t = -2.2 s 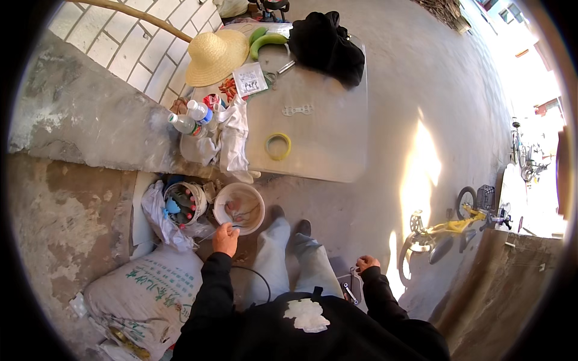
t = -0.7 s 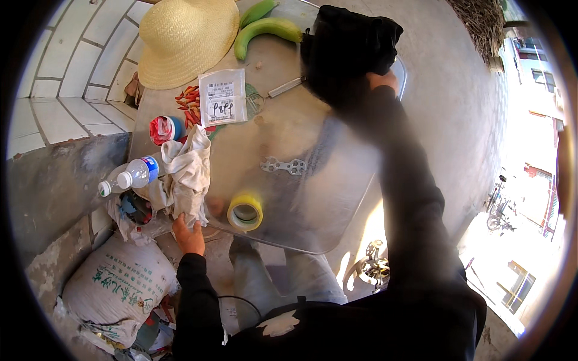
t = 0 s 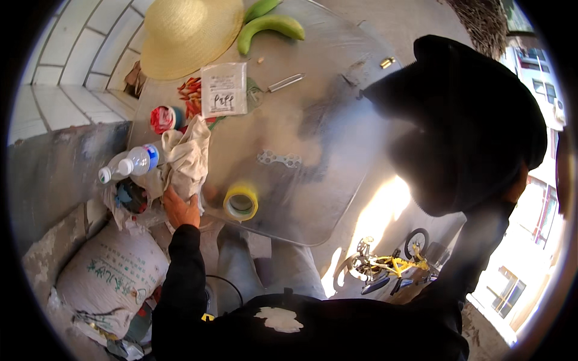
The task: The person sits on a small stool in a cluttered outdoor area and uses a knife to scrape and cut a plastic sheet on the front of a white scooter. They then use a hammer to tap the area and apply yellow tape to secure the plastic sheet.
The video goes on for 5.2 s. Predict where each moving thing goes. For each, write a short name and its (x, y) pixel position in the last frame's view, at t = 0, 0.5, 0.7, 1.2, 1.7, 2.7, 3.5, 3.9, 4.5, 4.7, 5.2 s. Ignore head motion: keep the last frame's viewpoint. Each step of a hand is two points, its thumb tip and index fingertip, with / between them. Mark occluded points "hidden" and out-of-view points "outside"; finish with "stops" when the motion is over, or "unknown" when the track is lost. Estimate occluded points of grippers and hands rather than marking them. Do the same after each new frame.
black and dark purple garment: (461, 122) (356, 120) (334, 124) (335, 121) (330, 121) (279, 89) stops
white cloth: (183, 161) (182, 160) (192, 167) (212, 200) (195, 160) (190, 170) (196, 173) stops
left hand: (193, 196)/(170, 184) (186, 189)/(176, 183) (192, 204)/(182, 194) (203, 231)/(196, 216) (194, 193)/(182, 181) (200, 207)/(190, 195) (242, 243)/(234, 234) (279, 254)/(273, 244) (279, 242)/(275, 233) (291, 234)/(289, 225) (312, 235)/(310, 227)
right hand: (505, 152)/(502, 143) (395, 135)/(394, 122) (349, 141)/(359, 119) (344, 144)/(354, 122) (340, 151)/(349, 135) (316, 195)/(319, 188) (320, 271)/(321, 267) (322, 282)/(320, 282) (322, 284)/(320, 281) (311, 288)/(308, 286) (325, 286)/(321, 284)

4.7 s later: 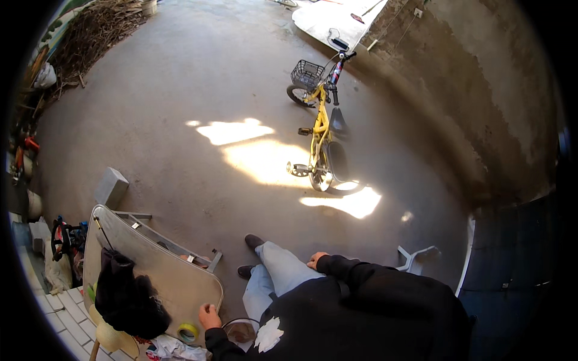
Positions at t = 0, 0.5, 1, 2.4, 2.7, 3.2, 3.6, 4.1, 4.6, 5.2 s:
left hand: (212, 306)/(208, 305) (215, 289)/(210, 289) (214, 276)/(211, 276) (194, 262)/(195, 267) (194, 269)/(196, 273) (199, 277)/(201, 281) (197, 275)/(201, 279) (185, 265)/(191, 269) (191, 260)/(196, 263) (181, 257)/(186, 260)
right hand: (307, 266)/(310, 264) (314, 244)/(315, 244) (309, 206)/(311, 208) (233, 145)/(237, 147) (218, 152)/(219, 152) (180, 181)/(179, 180) (128, 214)/(126, 212) (113, 226)/(110, 229) (112, 229)/(111, 230) (111, 217)/(109, 218)

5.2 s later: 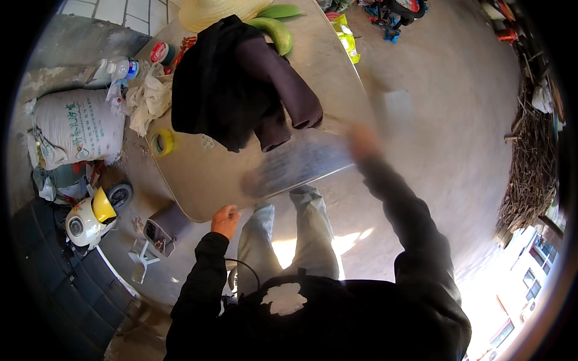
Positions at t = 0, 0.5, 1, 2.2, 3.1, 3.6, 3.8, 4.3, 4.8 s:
cleaver with brass handle: (334, 128) (307, 191) (165, 251) (149, 273) (133, 271) (127, 260) (122, 256) (123, 242) (127, 245)
left hand: (238, 214)/(235, 208) (234, 227)/(232, 221) (195, 261)/(194, 257) (187, 305)/(187, 303) (165, 304)/(165, 303) (125, 280)/(123, 278) (116, 273)/(115, 271) (113, 258)/(112, 255) (116, 246)/(115, 242)
right hand: (354, 139)/(355, 135) (323, 204)/(325, 208) (200, 252)/(204, 255) (159, 267)/(162, 268) (143, 270)/(147, 271) (138, 262)/(141, 263) (132, 259)/(135, 260) (128, 248)/(130, 250) (132, 247)/(133, 249)

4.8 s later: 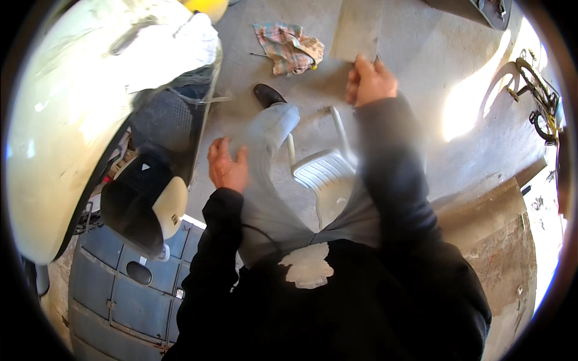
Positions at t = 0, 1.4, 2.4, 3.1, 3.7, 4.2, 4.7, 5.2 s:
cleaver with brass handle: (359, 32) (268, 69) (235, 93) (171, 74) (173, 61) (174, 64) (171, 62) (162, 66)
strip of clear plastic film: hidden (190, 94) (190, 69) (184, 68) (189, 70) stops
left hand: (242, 150)/(229, 138) (174, 119)/(164, 116) (173, 69)/(163, 66) (162, 68)/(162, 63) stops
right hand: (360, 59)/(357, 72) (286, 85)/(291, 83) (265, 103)/(274, 105) (202, 79)/(214, 71) (198, 65)/(211, 56) (200, 66)/(212, 60) (194, 63)/(207, 53) (184, 66)/(195, 57)

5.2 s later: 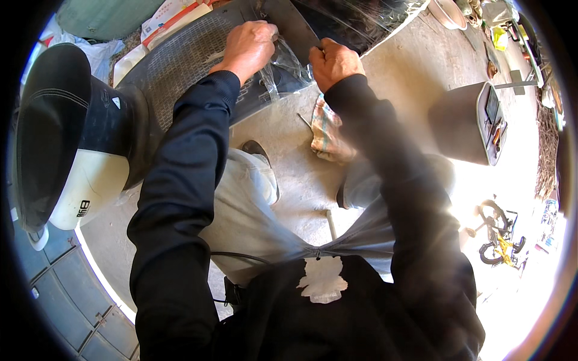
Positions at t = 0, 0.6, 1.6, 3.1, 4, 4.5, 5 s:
cleaver with brass handle: (294, 32) (302, 42) (306, 60) (313, 64) (350, 111) (360, 114) (358, 137)
strip of clear plastic film: (270, 70) (270, 71) (269, 69) (242, 68) hidden hidden (331, 184)
left hand: (268, 36)/(272, 34) (271, 33)/(274, 31) (273, 46)/(266, 35) (226, 27)/(223, 26) (276, 169)/(277, 168) (291, 181)/(289, 178) (287, 116)/(287, 113)
right hand: (316, 51)/(322, 59) (320, 69)/(327, 77) (326, 90)/(332, 97) (329, 98)/(330, 107) (360, 145)/(358, 151) (361, 149)/(363, 153) (356, 163)/(350, 165)

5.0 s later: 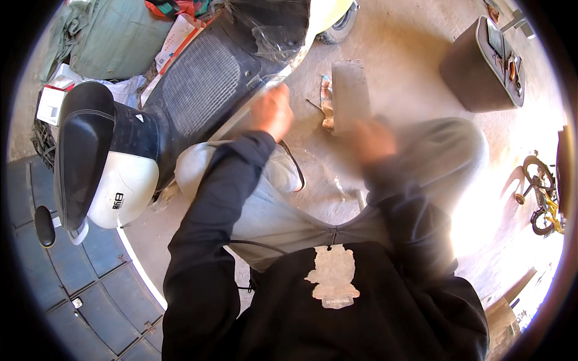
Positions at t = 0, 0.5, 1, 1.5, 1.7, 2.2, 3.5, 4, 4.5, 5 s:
cleaver with brass handle: (351, 100) (346, 96) (315, 94) (317, 95) (309, 89) (296, 77) (309, 87) (312, 107) (301, 93) (315, 96)
left hand: (283, 99)/(282, 97) (270, 73)/(265, 66) (270, 74)/(268, 70) (265, 74)/(263, 72) (265, 75)/(264, 75) (265, 78)/(257, 76) (266, 90)/(258, 77) (266, 85)/(268, 82) (266, 84)/(267, 81) (266, 94)/(268, 90)
right hand: (354, 125)/(352, 131) (351, 122)/(351, 131) (328, 117)/(335, 131) (329, 118)/(335, 128) (324, 115)/(331, 124) (315, 99)/(323, 107) (320, 111)/(323, 117) (315, 126)/(314, 134) (309, 112)/(310, 118) (319, 113)/(319, 118)

